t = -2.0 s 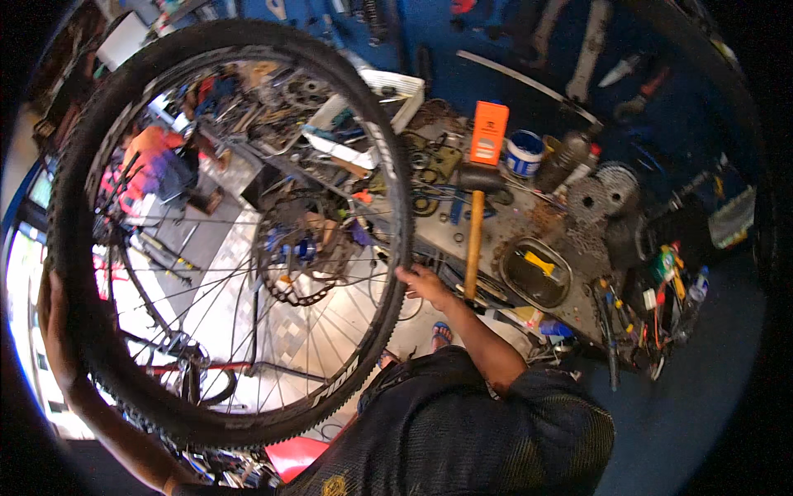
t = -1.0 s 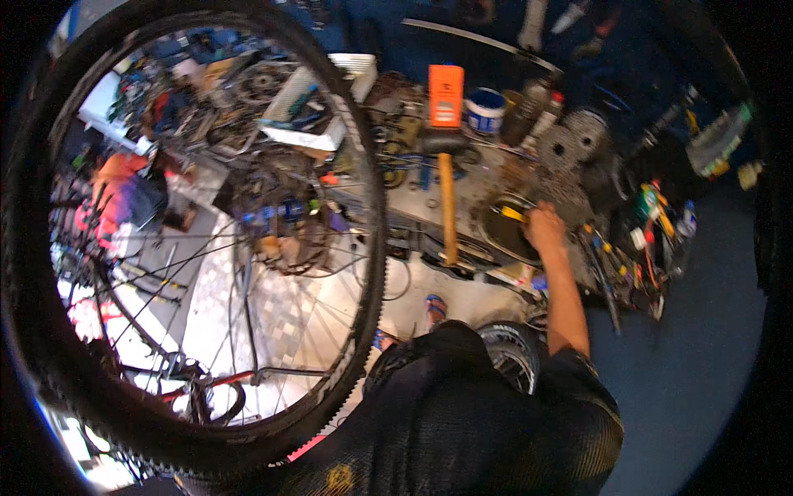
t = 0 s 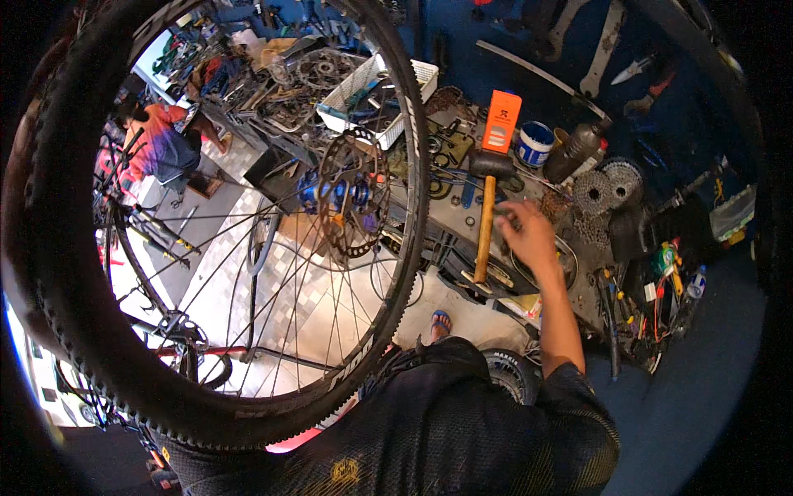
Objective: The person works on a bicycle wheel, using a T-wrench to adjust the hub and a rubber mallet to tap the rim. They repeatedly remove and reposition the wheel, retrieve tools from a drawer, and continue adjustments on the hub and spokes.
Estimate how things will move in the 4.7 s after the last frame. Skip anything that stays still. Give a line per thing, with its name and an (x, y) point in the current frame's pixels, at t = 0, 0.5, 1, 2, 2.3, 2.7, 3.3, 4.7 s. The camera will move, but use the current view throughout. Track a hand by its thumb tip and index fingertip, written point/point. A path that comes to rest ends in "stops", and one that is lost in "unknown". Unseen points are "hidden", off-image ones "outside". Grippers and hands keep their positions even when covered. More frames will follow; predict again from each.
bicycle wheel with blue hub: (235, 205) (241, 201) (244, 198) (247, 194) (251, 195) (239, 206) (243, 215) (237, 206)
left hand: (29, 229)/(28, 190) (37, 223)/(33, 182) (28, 248)/(23, 201) unknown
right hand: (502, 221)/(504, 204) (455, 244)/(455, 222) (526, 149)/(542, 138) (520, 130)/(528, 113) (452, 228)/(419, 202) (418, 213)/(372, 189) (413, 242)/(375, 201) (428, 222)/(399, 193)

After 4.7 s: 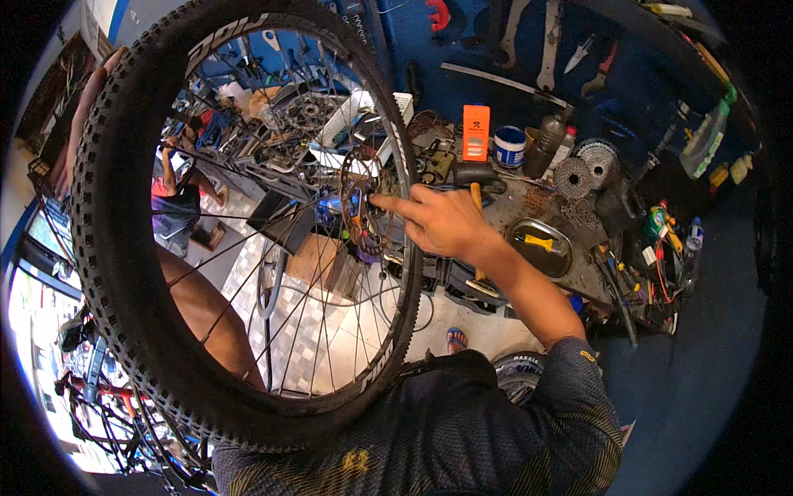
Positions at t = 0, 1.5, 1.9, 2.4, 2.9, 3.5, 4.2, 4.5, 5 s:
bicycle wheel with blue hub: (248, 223) (289, 122) (252, 195) (271, 172) (240, 200) (231, 212) (238, 221) (238, 230) (234, 240)
left hand: (124, 79)/(126, 46) (87, 71)/outside (95, 115)/(93, 42) (171, 82)/(154, 40) (170, 81)/(155, 49) (168, 93)/(152, 60) (163, 112)/(139, 75) (157, 115)/(144, 76) (152, 149)/(129, 113)
right hand: (415, 220)/(385, 198) (499, 159)/(506, 141) (502, 159)/(506, 143) (469, 140)/(468, 122) (375, 208)/(333, 184) (372, 215)/(339, 193) (341, 234)/(323, 202) (332, 256)/(318, 216) (335, 266)/(318, 221)

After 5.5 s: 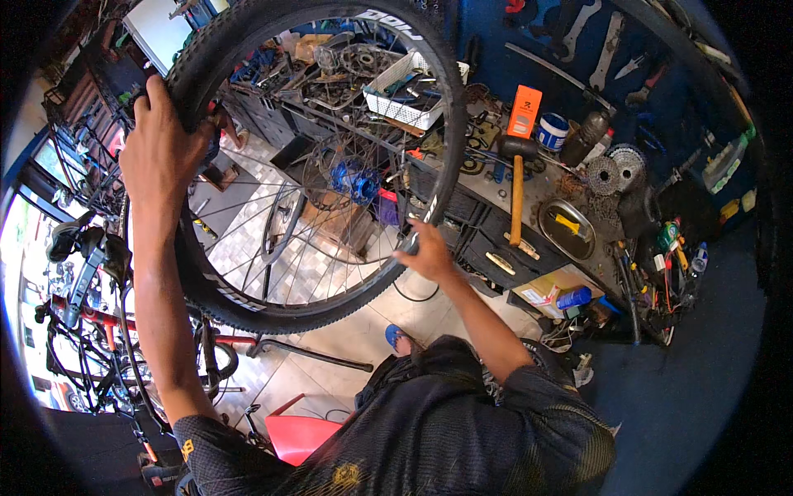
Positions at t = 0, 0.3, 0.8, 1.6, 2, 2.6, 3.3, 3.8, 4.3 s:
bicycle wheel with blue hub: (316, 164) (307, 197) (357, 307) (411, 312) (410, 300) stops
rubber mallet with wooden handle: (518, 184) (518, 184) (518, 184) (518, 184) (518, 184) (517, 184) (525, 204) (523, 261) (493, 268)
small round metal bearing: (502, 193) (502, 193) (502, 193) (502, 193) (502, 193) (489, 193) (471, 192) (462, 225) (465, 264)
left hand: (198, 117)/(162, 87) (188, 190)/(144, 163) (263, 283)/(238, 262) (334, 284)/(314, 269) (388, 217)/(389, 206) (495, 204)/(500, 194) (459, 191)/(471, 192) (465, 233)/(464, 224) (459, 271)/(463, 257)
right hand: (396, 251)/(413, 218) (383, 265)/(393, 249) (407, 359)/(415, 336) (441, 353)/(452, 342) (491, 260)/(503, 252) (511, 198)/(534, 179) (517, 227)/(530, 210) (503, 259)/(505, 261) (474, 263)/(476, 264)

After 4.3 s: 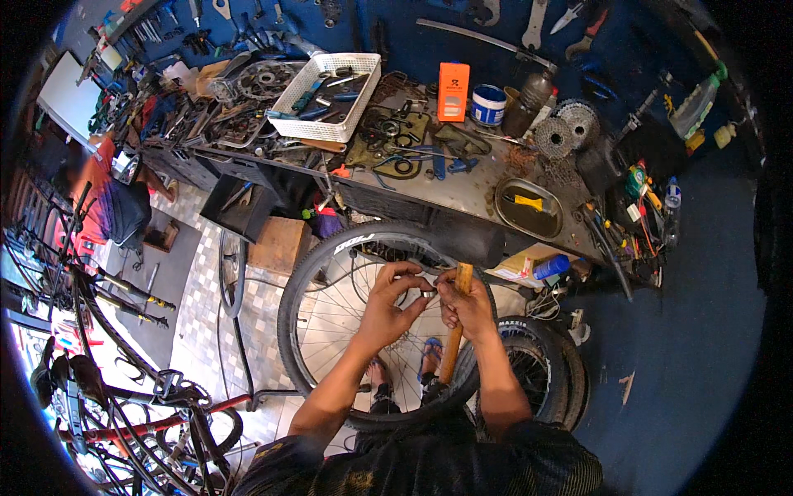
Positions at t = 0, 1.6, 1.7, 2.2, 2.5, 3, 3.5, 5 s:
rubber mallet with wooden handle: (462, 288) (444, 303) (444, 305) (442, 305) (443, 307) (438, 307) (476, 228) (484, 227)
small round metal bearing: (429, 293) (424, 308) (424, 307) (424, 305) (427, 302) (424, 304) (390, 308) hidden
left hand: (424, 300)/(425, 285) (424, 313)/(423, 300) (423, 312)/(422, 299) (421, 309)/(424, 296) (425, 308)/(428, 295) (422, 309)/(425, 297) (393, 314)/(389, 305) (379, 325)/(379, 322)
right hand: (438, 287)/(441, 285) (429, 306)/(428, 303) (429, 306)/(429, 302) (433, 297)/(427, 303) (442, 294)/(431, 301) (427, 303)/(426, 301) (469, 234)/(481, 220) (416, 331)/(417, 316)

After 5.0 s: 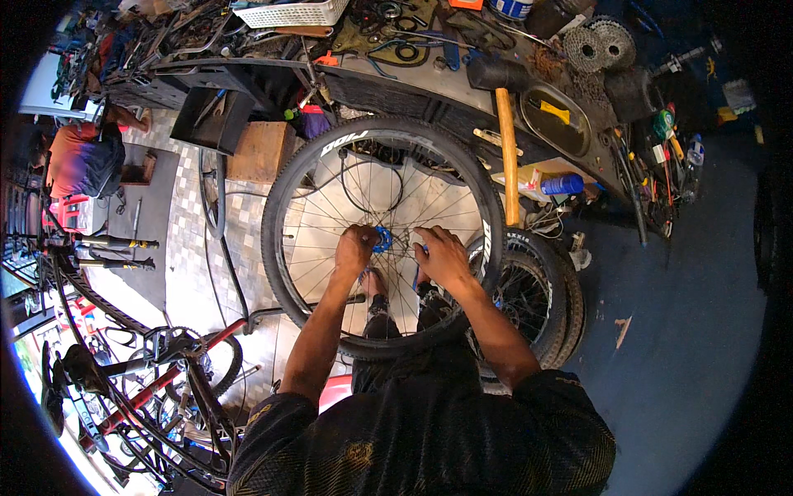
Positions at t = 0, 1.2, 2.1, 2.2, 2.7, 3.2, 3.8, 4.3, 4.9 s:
metal hammer with dark handle: (633, 188) (633, 188) (633, 188) (633, 188) (633, 188) (633, 188) (621, 181) (633, 203) (573, 287)
left hand: (375, 238)/(375, 234) (378, 240)/(369, 233) (371, 240)/(364, 240) (372, 243)/(363, 241) (367, 241)/(359, 235) (368, 228)/(358, 232) (362, 246)/(347, 233) (369, 163)/(363, 151) (445, 98)/(442, 91)
right hand: (418, 247)/(420, 229) (380, 240)/(389, 229) (375, 243)/(386, 233) (373, 246)/(385, 236) (370, 245)/(384, 230) (434, 293)/(435, 281) (613, 185)/(623, 173) (622, 197)/(616, 201) (568, 267)/(564, 272)

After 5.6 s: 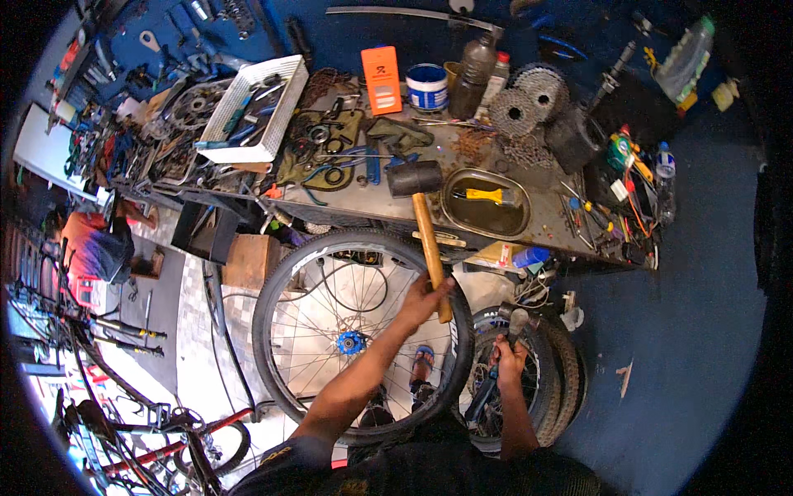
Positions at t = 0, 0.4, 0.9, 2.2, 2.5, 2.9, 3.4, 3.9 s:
rubber mallet with wooden handle: (426, 233) (417, 228) (535, 228) (561, 241) stops
metal hammer with dark handle: (502, 353) (497, 356) (512, 368) (473, 369) (449, 380) (452, 382) (450, 369) (424, 372)
left hand: (448, 282)/(441, 274) (438, 272)/(430, 276) (520, 288)/(512, 281) (366, 239)/(362, 236) (259, 131)/(258, 127) (254, 134)/(256, 130) (225, 198)/(220, 197) (335, 339)/(330, 332)
right hand: (499, 337)/(496, 341) (490, 343)/(490, 343) (506, 355)/(507, 356) (465, 368)/(471, 370) (443, 384)/(453, 378) (447, 387)/(456, 380) (440, 377)/(453, 371) (418, 380)/(430, 373)

